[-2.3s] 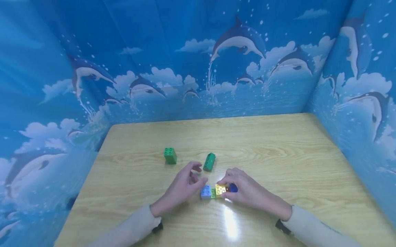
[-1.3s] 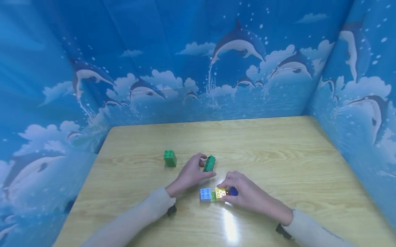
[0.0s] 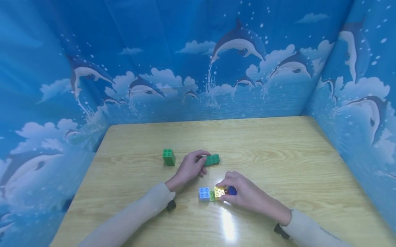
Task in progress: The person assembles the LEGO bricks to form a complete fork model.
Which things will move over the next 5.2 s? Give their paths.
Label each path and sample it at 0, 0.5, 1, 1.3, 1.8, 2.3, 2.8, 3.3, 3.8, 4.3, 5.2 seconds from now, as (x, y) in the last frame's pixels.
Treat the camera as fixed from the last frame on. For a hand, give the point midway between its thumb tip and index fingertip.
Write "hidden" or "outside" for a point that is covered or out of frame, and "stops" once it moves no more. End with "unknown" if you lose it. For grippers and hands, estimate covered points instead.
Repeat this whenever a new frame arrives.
multicolored LEGO fork head with light blue, yellow and dark blue prongs: (218, 193) (219, 193) (219, 193) (218, 193) (219, 193) (219, 194) (219, 193) (219, 193) (220, 193) (219, 192) (216, 182)
left hand: (208, 157) (207, 160) (208, 159) (209, 161) (210, 161) (209, 161) (202, 163) (205, 180) (204, 195) (204, 195) (202, 181)
right hand: (217, 194) (217, 194) (217, 194) (218, 194) (218, 194) (217, 194) (218, 191) (228, 189) (233, 194) (233, 194) (231, 181)

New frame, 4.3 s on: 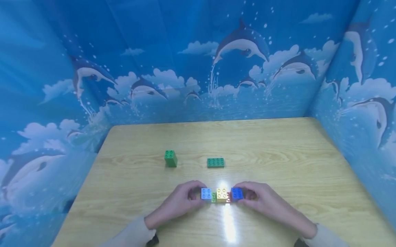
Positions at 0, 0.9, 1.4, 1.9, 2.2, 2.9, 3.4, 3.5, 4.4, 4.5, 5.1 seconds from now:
multicolored LEGO fork head with light blue, yellow and dark blue prongs: (222, 195) (219, 184) (218, 170) (217, 162) (216, 158) stops
left hand: (206, 197) (204, 183) (203, 169) (203, 160) (202, 158) (203, 156) (202, 156) (201, 156) (212, 155) stops
right hand: (235, 196) (233, 183) (232, 169) (231, 162) (230, 158) (229, 156) (228, 156) (228, 156) (216, 155) stops

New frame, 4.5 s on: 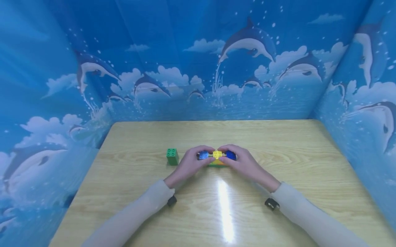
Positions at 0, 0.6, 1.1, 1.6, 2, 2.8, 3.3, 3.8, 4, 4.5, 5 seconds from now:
left hand: (215, 155) (214, 156) (214, 155) (206, 154) (198, 161) (175, 173) (165, 163) (169, 156) (171, 155) (173, 158) (177, 164)

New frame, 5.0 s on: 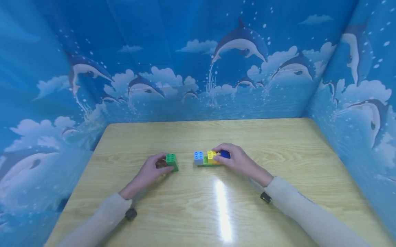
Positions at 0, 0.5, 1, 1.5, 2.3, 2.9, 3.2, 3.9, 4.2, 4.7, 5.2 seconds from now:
tall green 2x2 LEGO block: (172, 162) (180, 167) (191, 171) (205, 175) (216, 176) stops
left hand: (172, 164) (181, 168) (191, 172) (205, 176) (215, 179) (207, 178) (193, 169) (197, 158) (198, 159) (198, 155) (197, 152)
right hand: (212, 155) (212, 155) (212, 155) (212, 155) (212, 155) (212, 153) (218, 150) (224, 156) (225, 158) (225, 153) (226, 150)

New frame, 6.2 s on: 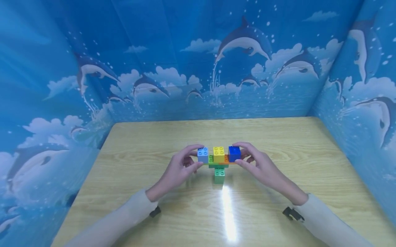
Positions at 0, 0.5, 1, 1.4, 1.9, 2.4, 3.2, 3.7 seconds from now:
multicolored LEGO fork head with light blue, yellow and dark blue prongs: (218, 156) (219, 160) (221, 162) (221, 163) (220, 164) (220, 164) (221, 163) (218, 159)
tall green 2x2 LEGO block: (220, 176) (220, 176) (220, 176) (220, 176) (220, 176) (220, 176) (219, 180) (218, 187)
left hand: (202, 155) (202, 158) (204, 160) (204, 162) (204, 163) (203, 165) (202, 165) (202, 160)
right hand: (234, 153) (235, 159) (237, 162) (237, 164) (237, 164) (237, 165) (238, 164) (235, 159)

